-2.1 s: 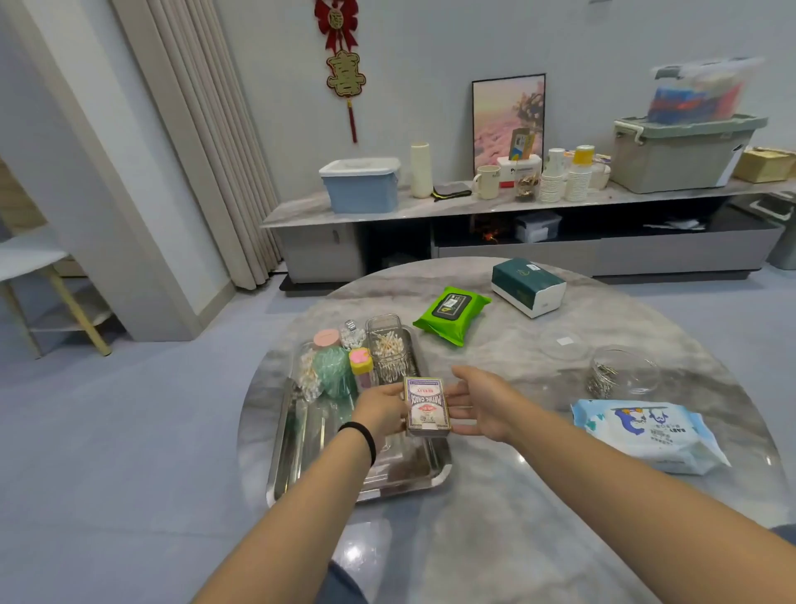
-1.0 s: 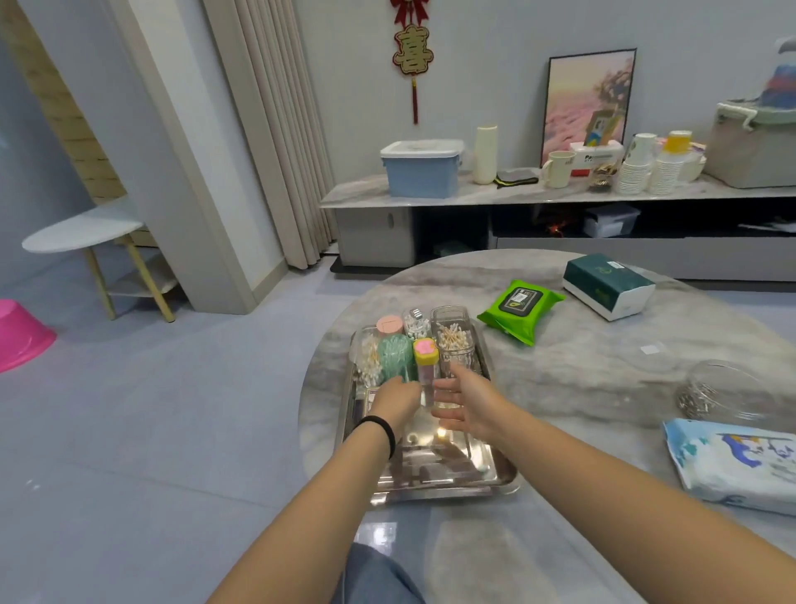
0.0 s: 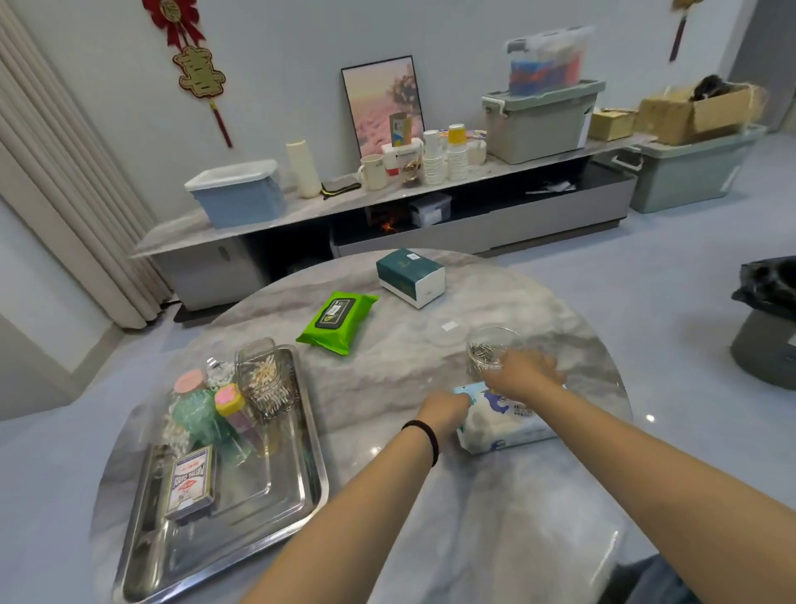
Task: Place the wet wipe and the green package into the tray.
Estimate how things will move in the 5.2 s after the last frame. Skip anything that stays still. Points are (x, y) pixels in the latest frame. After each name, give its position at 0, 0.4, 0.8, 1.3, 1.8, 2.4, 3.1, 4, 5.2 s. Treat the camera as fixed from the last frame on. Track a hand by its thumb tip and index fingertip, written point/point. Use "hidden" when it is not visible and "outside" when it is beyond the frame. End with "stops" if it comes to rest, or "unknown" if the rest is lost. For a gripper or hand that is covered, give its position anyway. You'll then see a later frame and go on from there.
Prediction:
blue and white wet wipes pack: (504, 417) (504, 425) (424, 403) (379, 348) (410, 357) (405, 359) (411, 344) (353, 377) (266, 418)
bright green soft package: (337, 320) (337, 320) (337, 320) (337, 320) (342, 317) (342, 320) (323, 305) (272, 439) (257, 469)
left hand: (464, 402)/(471, 406) (491, 399)/(485, 407) (414, 377)/(411, 387) (359, 313)/(370, 325) (360, 321)/(328, 299) (359, 321)/(330, 299) (337, 310)/(314, 276) (262, 467)/(267, 394) (247, 449)/(215, 390)
right hand: (486, 377)/(498, 375) (477, 404)/(504, 389) (445, 428)/(438, 367) (382, 359)/(386, 318) (394, 345)/(401, 311) (380, 363)/(392, 315) (390, 356)/(399, 302) (324, 410)/(333, 334) (248, 456)/(214, 394)

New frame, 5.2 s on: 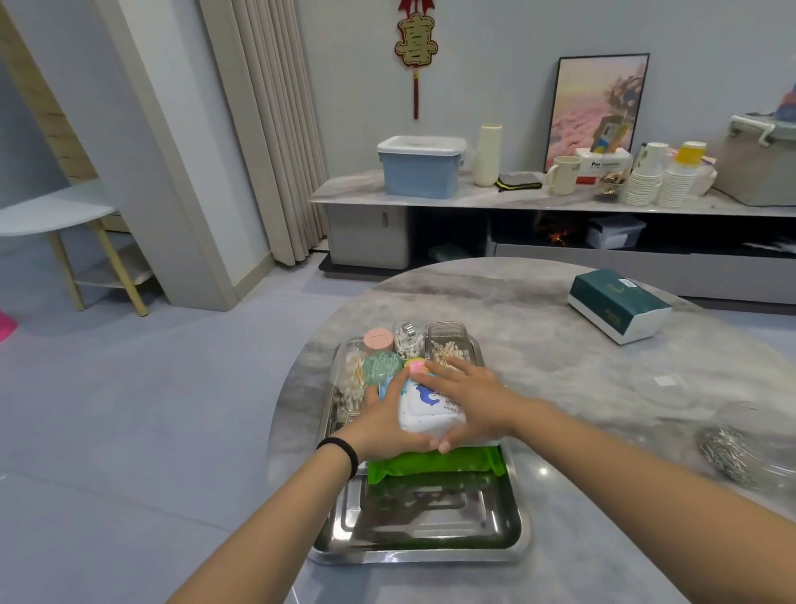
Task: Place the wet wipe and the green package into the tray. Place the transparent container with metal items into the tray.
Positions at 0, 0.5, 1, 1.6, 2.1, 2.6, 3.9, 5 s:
blue and white wet wipes pack: (435, 406) (460, 411) (443, 411) stops
transparent container with metal items: (749, 448) (749, 448) (741, 445) (733, 441) (702, 466) (693, 463) (705, 458) (639, 454)
clear round lid with sticker: (665, 385) (665, 385) (665, 385) (665, 385) (665, 385) (669, 379) (777, 424) (696, 450)
left hand: (438, 440)/(409, 361) (460, 436)/(438, 358) (704, 465)/(670, 404) (769, 449)/(737, 440) (696, 413)/(699, 433) (700, 407)/(660, 374) (755, 476)/(696, 400) (713, 527)/(665, 411)
right hand: (437, 448)/(412, 367) (495, 458)/(474, 359) (722, 470)/(705, 421) (749, 446)/(774, 446) (788, 478)/(781, 474) (781, 455)/(764, 452) (757, 451)/(767, 382) (693, 463)/(655, 398)

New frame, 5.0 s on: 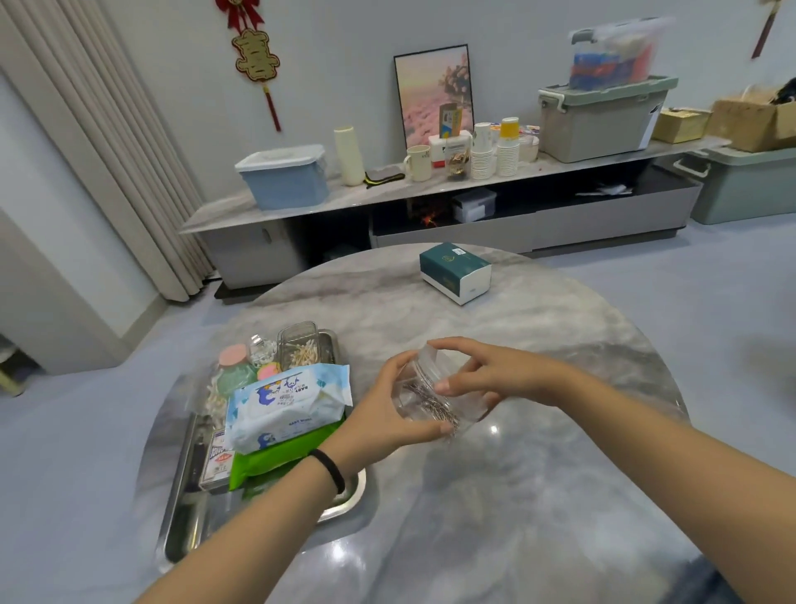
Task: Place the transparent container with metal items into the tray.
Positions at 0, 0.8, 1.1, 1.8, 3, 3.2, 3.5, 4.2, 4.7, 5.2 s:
transparent container with metal items: (435, 392) (417, 410) (424, 387) (410, 400) (299, 440) (232, 469) (189, 513) (185, 516) (185, 517) (193, 514)
clear round lid with sticker: (450, 377) (435, 396) (437, 376) (430, 379) (317, 415) (249, 450) (205, 500) (200, 495) (201, 495) (207, 496)
left hand: (454, 431)/(427, 353) (440, 447)/(409, 354) (412, 404)/(416, 354) (388, 357)/(428, 374) (280, 396)/(303, 424) (234, 455)/(243, 457) (183, 506)/(201, 480) (179, 472)/(152, 518) (188, 455)/(147, 505) (199, 453)/(170, 493)
right hand: (436, 389)/(426, 345) (410, 400)/(412, 362) (420, 406)/(410, 338) (413, 417)/(415, 343) (287, 463)/(316, 365) (225, 510)/(250, 395) (200, 511)/(202, 442) (201, 475)/(230, 460) (211, 465)/(236, 479) (212, 470)/(244, 476)

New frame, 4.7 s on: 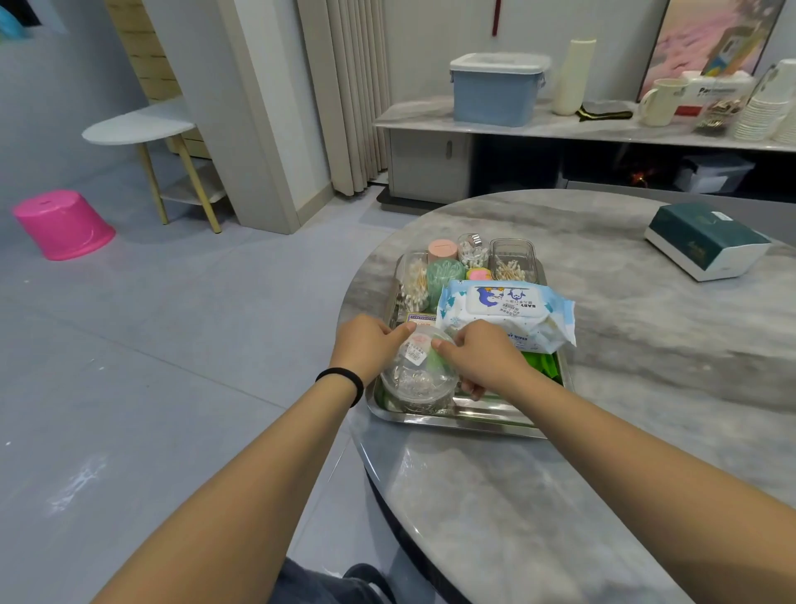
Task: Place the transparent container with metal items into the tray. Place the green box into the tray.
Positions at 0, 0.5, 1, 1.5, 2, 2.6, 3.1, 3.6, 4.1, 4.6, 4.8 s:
dark green and white box: (706, 240) (706, 240) (706, 240) (706, 240) (703, 236) (690, 234) (626, 274) (535, 373) (521, 373) (513, 374) (511, 376)
left hand: (413, 321)/(382, 349) (418, 324)/(394, 348) (462, 304)/(454, 303) (649, 240)/(641, 247) (687, 205)/(661, 196) (680, 209)/(654, 207) (594, 241)/(565, 237) (510, 358)/(476, 340) (493, 349)/(462, 347) (482, 350)/(433, 317) (451, 352)/(386, 330)
right hand: (434, 339)/(451, 361) (431, 344)/(447, 362) (475, 312)/(483, 344) (686, 244)/(678, 256) (722, 227)/(756, 224) (730, 225)/(754, 227) (693, 243)/(731, 219) (579, 357)/(584, 333) (562, 344)/(571, 315) (560, 342)/(554, 350) (555, 346)/(547, 370)

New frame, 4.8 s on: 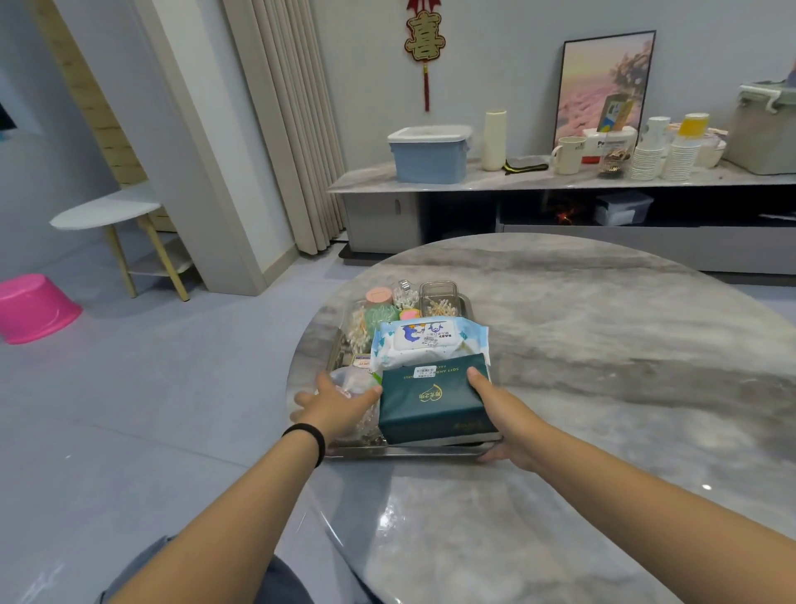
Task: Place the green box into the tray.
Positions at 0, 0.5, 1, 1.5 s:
transparent container with metal items: (353, 399) (352, 374) (364, 325) hidden
clear round lid with sticker: (352, 382) (351, 361) (362, 318) hidden
dark green and white box: (435, 400) (431, 373) (429, 327) (432, 318)
stainless steel tray: (410, 377) (407, 354) (409, 312) (412, 295)
left hand: (379, 384)/(325, 372) (379, 361)/(327, 356) (389, 315)/(337, 313) (404, 292)/(356, 278)
right hand: (466, 368)/(471, 392) (461, 343)/(456, 370) (456, 299)/(452, 320) (459, 282)/(474, 303)

